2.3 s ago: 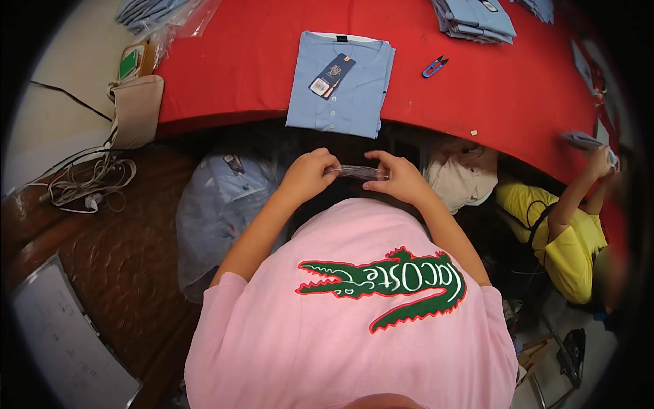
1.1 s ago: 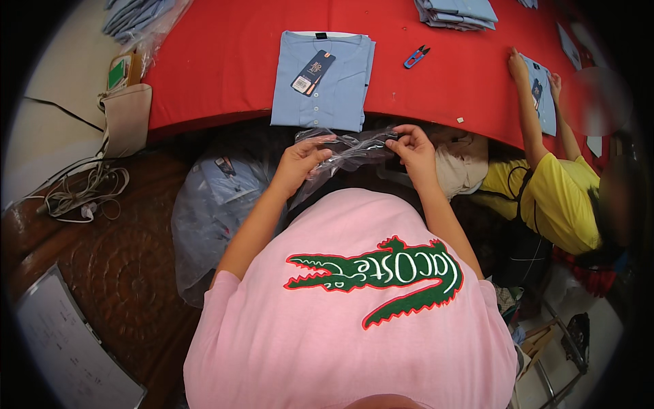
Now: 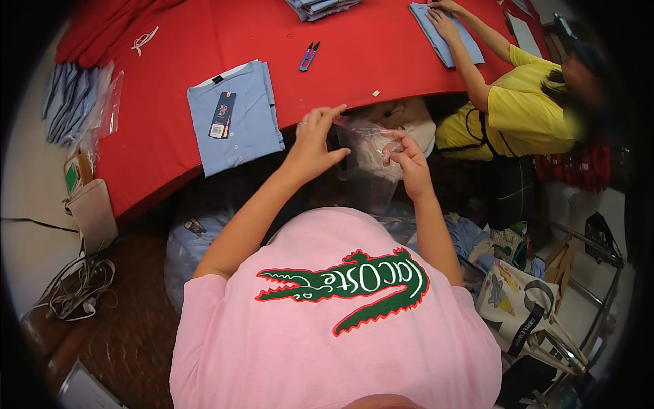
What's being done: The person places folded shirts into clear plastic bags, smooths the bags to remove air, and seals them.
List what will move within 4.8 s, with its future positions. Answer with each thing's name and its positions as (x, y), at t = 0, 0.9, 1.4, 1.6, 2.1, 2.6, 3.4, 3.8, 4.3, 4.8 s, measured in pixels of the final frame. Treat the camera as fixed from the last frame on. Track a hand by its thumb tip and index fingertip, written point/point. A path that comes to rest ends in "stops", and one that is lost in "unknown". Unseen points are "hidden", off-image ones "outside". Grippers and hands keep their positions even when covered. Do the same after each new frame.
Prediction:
clear plastic bag: (368, 158) (308, 153) (286, 169) (270, 175) (258, 167) (246, 164) (257, 158) (249, 152) (253, 152) (254, 142)
left hand: (344, 151)/(344, 107) (267, 137)/(273, 136) (251, 169)/(256, 166) (245, 182)/(244, 177) (234, 175)/(239, 178) (201, 175)/(202, 173) (217, 153)/(212, 131) (213, 157)/(212, 143) (219, 144)/(213, 144) (221, 149)/(220, 140)
right hand: (392, 155)/(385, 135) (343, 127)/(333, 131) (314, 150)/(309, 145) (298, 152)/(288, 145) (283, 127)/(284, 121) (274, 130)/(272, 126) (296, 135)/(295, 134) (281, 116)/(282, 114) (299, 123)/(300, 122) (290, 114)/(289, 112)

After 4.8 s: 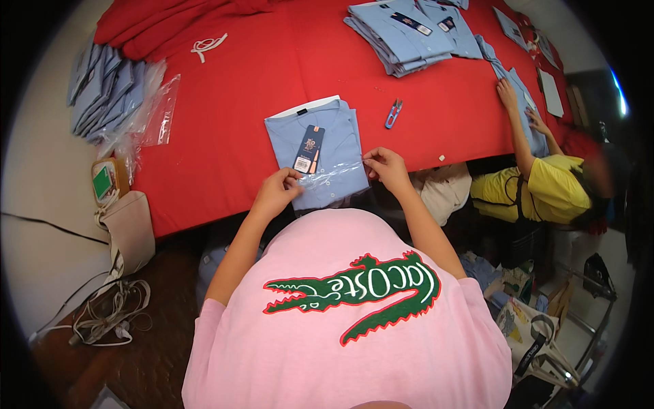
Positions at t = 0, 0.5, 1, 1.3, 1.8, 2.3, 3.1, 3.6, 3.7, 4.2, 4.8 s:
folded light blue shirt with tag: (318, 151) (328, 164) (327, 165) (328, 166) (327, 156) (322, 160) stops
clear plastic bag: (331, 184) (331, 193) (337, 195) (332, 196) (328, 180) (323, 174) stops
left hand: (296, 186)/(295, 176) (349, 145)/(341, 112) (327, 174)/(322, 158) (290, 186)/(288, 187) (289, 158)/(288, 154) (288, 139)/(286, 136) (295, 127)/(290, 123) (306, 147)/(298, 146) (310, 147)/(302, 150) (311, 138)/(306, 142) (312, 140)/(309, 146)
right hand: (367, 163)/(366, 161) (369, 168)/(369, 166) (367, 158)/(367, 156) (363, 154)/(362, 153) (324, 115)/(321, 103) (328, 123)/(328, 113) (324, 123)/(327, 118) (339, 146)/(342, 134) (340, 143)/(344, 137) (351, 160)/(351, 153) (348, 158)/(350, 154)

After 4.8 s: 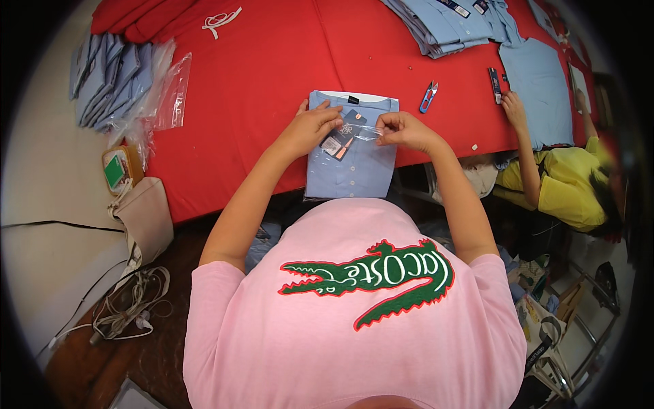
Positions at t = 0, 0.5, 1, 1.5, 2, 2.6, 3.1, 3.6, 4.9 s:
folded light blue shirt with tag: (352, 145) (351, 145) (350, 146) (351, 145) (351, 146) (355, 149) (337, 22) (310, 93) (316, 95)
clear plastic bag: (350, 160) (351, 154) (349, 150) (351, 151) (351, 149) (355, 145) (337, 25) (314, 107) (320, 109)
left hand: (339, 122)/(336, 128) (330, 112)/(327, 110) (323, 100)/(323, 103) (332, 111)/(326, 120) (336, 122)/(334, 120) (325, 85)/(322, 92) (270, 14)/(271, 7) (302, 167)/(301, 155) (337, 102)/(336, 69)
right hand: (378, 143)/(380, 138) (397, 124)/(395, 119) (393, 95)/(396, 99) (380, 120)/(384, 115) (388, 110)/(394, 110) (387, 88)/(391, 91) (434, 11)/(435, 7) (372, 170)/(373, 166) (380, 179)/(379, 172)

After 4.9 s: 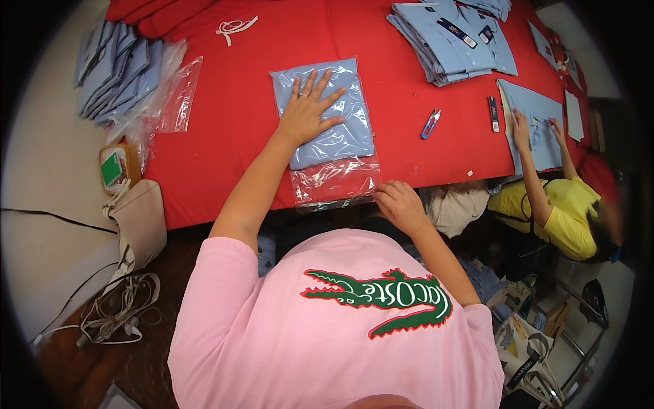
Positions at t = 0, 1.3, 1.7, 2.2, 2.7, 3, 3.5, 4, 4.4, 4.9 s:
folded light blue shirt with tag: (323, 113) (319, 111) (317, 111) (322, 106) (334, 112) (375, 133) (465, 68) (562, 58) (553, 67) (553, 67)
clear plastic bag: (326, 129) (319, 111) (317, 111) (322, 106) (334, 112) (376, 131) (465, 68) (562, 58) (553, 67) (553, 67)
left hand: (343, 122)/(345, 89) (294, 132)/(285, 130) (320, 158)/(302, 128) (304, 156)/(308, 122) (285, 131)/(294, 114) (347, 111)/(349, 104) (399, 67)/(401, 73) (339, 90)/(339, 90) (352, 122)/(355, 121) (359, 127)/(362, 125)
right hand: (379, 202)/(379, 195) (363, 114)/(367, 106) (352, 141)/(346, 119) (357, 168)/(351, 140) (357, 144)/(344, 125) (458, 136)/(444, 110) (495, 102)/(494, 90) (554, 64)/(548, 68) (480, 57)/(483, 48) (467, 69)/(463, 42)

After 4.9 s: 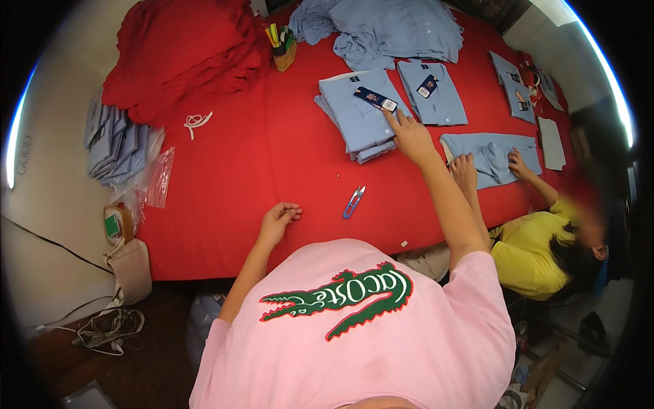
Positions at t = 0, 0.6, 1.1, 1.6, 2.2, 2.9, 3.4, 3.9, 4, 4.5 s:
folded light blue shirt with tag: (365, 107) (273, 215) (268, 226) stops
clear plastic bag: (157, 179) (157, 179) (157, 179) (159, 182) (196, 226) (201, 232) (213, 283) (270, 310) (278, 310) (311, 305)
left hand: (292, 209)/(297, 206) (248, 196)/(266, 194) (247, 215)/(243, 202) (172, 200)/(165, 191) (212, 265)/(211, 255) (218, 262)/(214, 244) (219, 296)/(218, 290) (246, 293)/(252, 296) (256, 290)/(260, 293) (294, 315)/(293, 309)
right hand: (396, 134)/(386, 108) (296, 252)/(289, 233) (317, 197)/(322, 192) (341, 212)/(343, 203) (237, 241)/(231, 234) (245, 238)/(246, 237) (244, 290)/(243, 288) (288, 297)/(287, 300) (294, 296)/(293, 299) (346, 266)/(345, 267)

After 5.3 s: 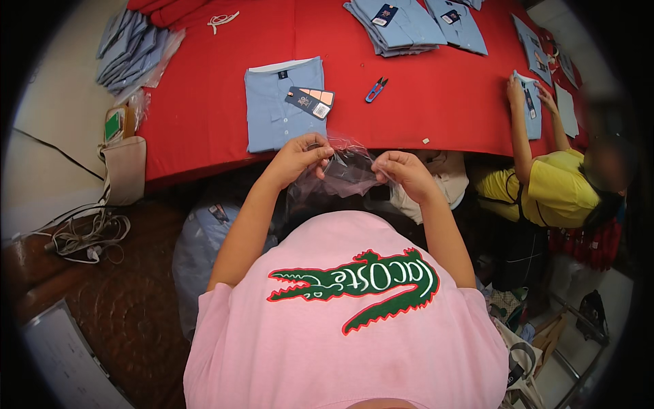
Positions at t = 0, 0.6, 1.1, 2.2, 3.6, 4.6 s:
clear plastic bag: (342, 174) (338, 172) (325, 176) (310, 174) (316, 189) (291, 163)
left hand: (330, 151)/(329, 154) (326, 191)/(331, 173) (313, 187)/(314, 183) (275, 171)/(274, 166) (284, 198)/(285, 197) (249, 145)/(249, 147)
right hand: (379, 159)/(374, 164) (369, 153)/(369, 153) (378, 151)/(366, 157) (341, 149)/(337, 148) (351, 169)/(348, 165) (328, 140)/(327, 137)

